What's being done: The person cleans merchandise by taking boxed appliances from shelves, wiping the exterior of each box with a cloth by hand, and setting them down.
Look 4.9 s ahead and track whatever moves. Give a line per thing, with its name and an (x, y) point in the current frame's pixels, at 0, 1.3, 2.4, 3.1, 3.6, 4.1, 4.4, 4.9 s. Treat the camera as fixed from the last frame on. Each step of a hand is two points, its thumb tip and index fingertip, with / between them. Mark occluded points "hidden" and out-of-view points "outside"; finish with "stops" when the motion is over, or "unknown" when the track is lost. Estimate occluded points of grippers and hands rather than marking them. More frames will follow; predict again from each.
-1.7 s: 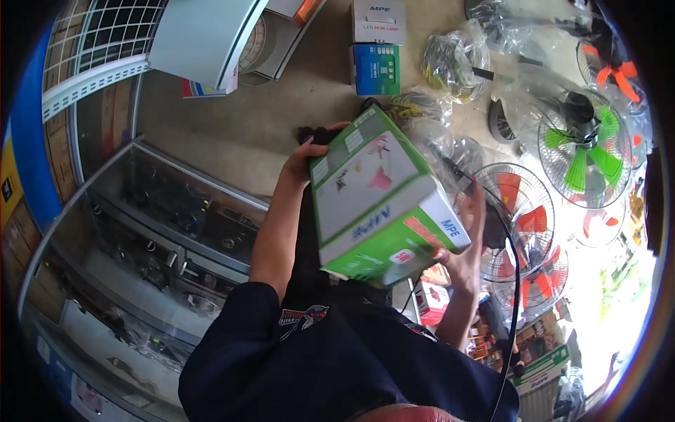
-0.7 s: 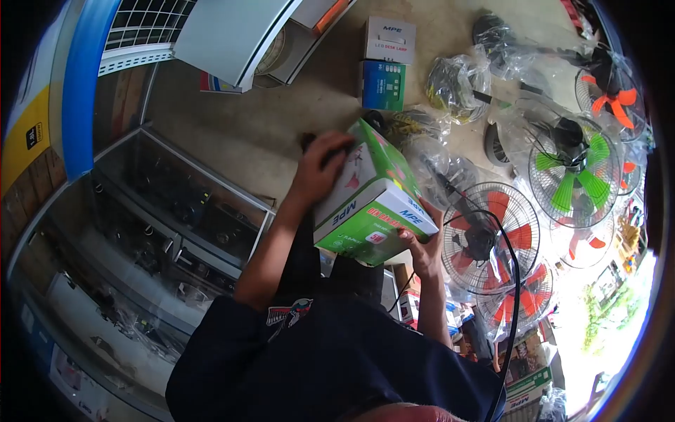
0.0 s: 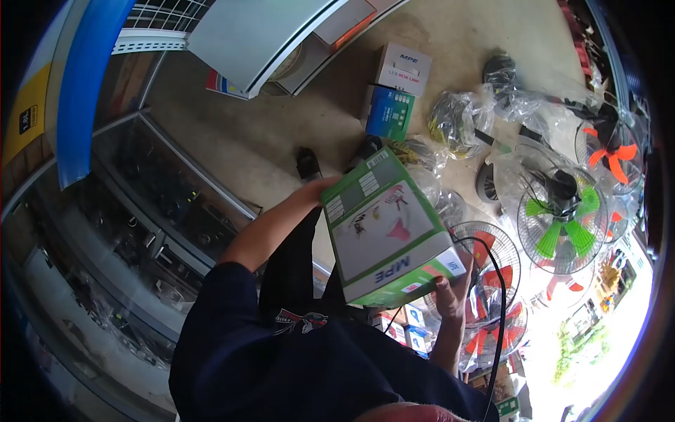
green MPE desk lamp box: (390, 230) (372, 211) (362, 152) stops
green MPE desk lamp box: hidden hidden outside outside (305, 33) (372, 143) (377, 176) (372, 181)
black cleaning cloth: hidden (329, 214) (304, 162) (243, 137) (215, 148) (314, 127) (327, 170) (317, 201)
left hand: (359, 180)/(368, 188) (342, 228)/(341, 204) (313, 162)/(312, 148) (250, 131)/(243, 118) (215, 145)/(209, 129) (321, 130)/(325, 118) (330, 172)/(334, 160) (322, 197)/(328, 190)
right hand: (436, 281)/(450, 246) (376, 235)/(397, 220) (376, 143)/(392, 133) outside (318, 77)/(348, 42) (369, 201)/(408, 192) (368, 212)/(398, 203) (370, 216)/(389, 216)

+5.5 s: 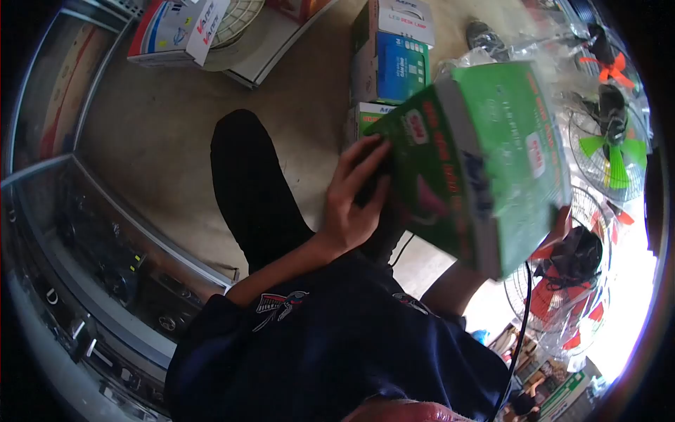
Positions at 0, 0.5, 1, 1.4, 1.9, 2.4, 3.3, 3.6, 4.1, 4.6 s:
green MPE desk lamp box: (475, 164) (469, 170) (470, 171) (454, 138) (479, 173) (465, 173) (452, 213) (489, 206) (483, 183) (465, 177)
black cleaning cloth: (372, 181) (420, 111) (423, 116) (369, 132) (367, 131) (429, 82) (495, 129) (482, 147) (511, 177) (538, 199)
left hand: (381, 174)/(384, 143) (432, 120)/(440, 105) (437, 124)/(446, 104) (374, 99)/(387, 90) (386, 111)/(389, 91) (450, 94)/(459, 81) (528, 142)/(552, 128) (507, 196)/(515, 159) (532, 175)/(544, 166) (547, 199)/(568, 186)
right hand: (541, 224)/(548, 177) (545, 191)/(539, 158) (540, 175)/(539, 147) (544, 115)/(544, 79) (552, 224)/(547, 205) (538, 208)/(530, 195) (544, 213)/(537, 196) (560, 205)/(561, 173) (563, 198)/(562, 185) (556, 192)/(559, 173)

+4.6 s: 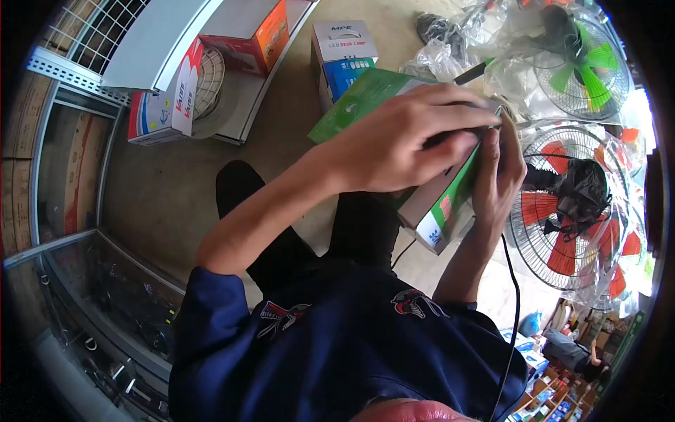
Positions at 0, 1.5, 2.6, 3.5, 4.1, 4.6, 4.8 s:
green MPE desk lamp box: (411, 158) (379, 118) (372, 124) (291, 131) (295, 147) stops
black cleaning cloth: (448, 139) (308, 103) (306, 141) (263, 166) (301, 135) (373, 99) (369, 74)
left hand: (457, 135)/(479, 112) (314, 88)/(316, 74) (314, 121)/(315, 102) (275, 143)/(269, 131) (305, 128)/(308, 113) (343, 62)/(337, 52) (295, 1)/outside
right hand: (487, 127)/(493, 111) (392, 170)/(417, 119) (389, 179)/(411, 132) (307, 141)/(322, 125) (303, 117)/(287, 106) (373, 81)/(375, 83) (385, 44)/(384, 55)

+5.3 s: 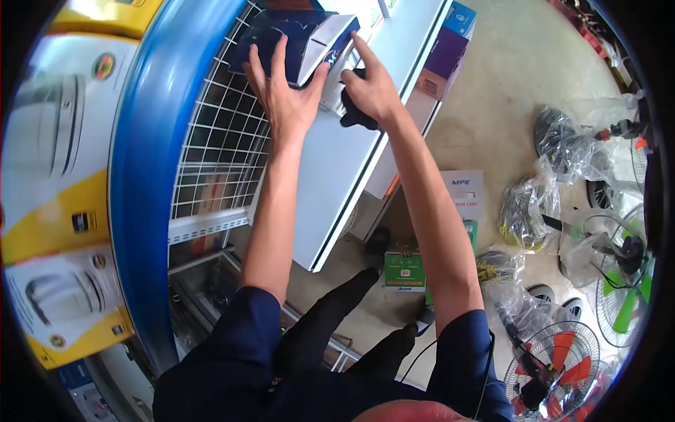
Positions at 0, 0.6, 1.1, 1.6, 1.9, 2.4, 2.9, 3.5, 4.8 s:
black cleaning cloth: (356, 105) (395, 177) (463, 355) hidden hidden hidden hidden (522, 59) (286, 30)
navy and white kettle box: (301, 58) (303, 62) (324, 70) stops
left hand: (328, 71)/(287, 39) (317, 63)/(293, 37) (452, 230)/(451, 189) unknown
right hand: (347, 76)/(359, 38) (390, 148)/(394, 113) (490, 340)/(478, 335) unknown

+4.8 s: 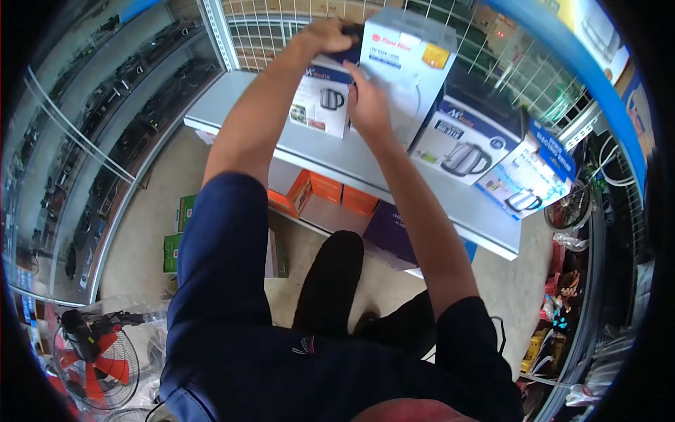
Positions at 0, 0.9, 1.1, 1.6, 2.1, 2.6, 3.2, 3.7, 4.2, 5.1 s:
black cleaning cloth: (346, 42) (300, 98) (313, 90) (324, 90) (293, 53) (305, 115) (353, 164) (339, 152) (319, 180) (250, 319)
navy and white kettle box: (322, 90) (322, 90) (322, 90) (322, 90) (322, 90) (322, 90) (321, 81) (316, 81) (287, 94) (191, 313)
left hand: (355, 39)/(349, 26) (307, 113)/(298, 95) (325, 109)/(318, 86) (324, 108)/(326, 85) (305, 73)/(305, 50) (300, 106)/(306, 89) (313, 77)/(297, 39) (307, 78)/(300, 52) (267, 123)/(259, 94) (199, 352)/(174, 339)
right hand: (352, 85)/(346, 64) (349, 83)/(345, 62) (349, 83)/(346, 63) (349, 83)/(347, 59) (344, 76)/(346, 66) (344, 79)/(350, 65) (344, 138)/(347, 134) (333, 124)/(329, 133) (328, 146)/(304, 158) (229, 319)/(234, 320)

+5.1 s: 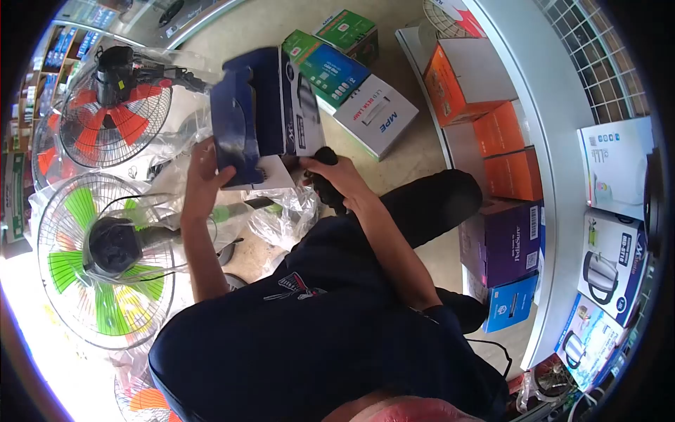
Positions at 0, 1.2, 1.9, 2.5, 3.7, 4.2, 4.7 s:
black cleaning cloth: (326, 179) (365, 186) (354, 189) (353, 191) (368, 175) (355, 177) (373, 164)
navy and white kettle box: (264, 118) (331, 155) (332, 154) (333, 152) (330, 150) (327, 153) (333, 152)
left hand: (235, 169)/(217, 134) (310, 145)/(286, 118) (319, 135)/(314, 120) (319, 138)/(312, 120) (301, 163)/(296, 150) (302, 152)/(299, 145) (313, 144)/(302, 121)
right hand: (304, 161)/(307, 164) (370, 165)/(379, 184) (342, 166)/(354, 174) (337, 167)/(365, 171) (336, 166)/(363, 149) (361, 157)/(367, 154) (345, 167)/(368, 152)

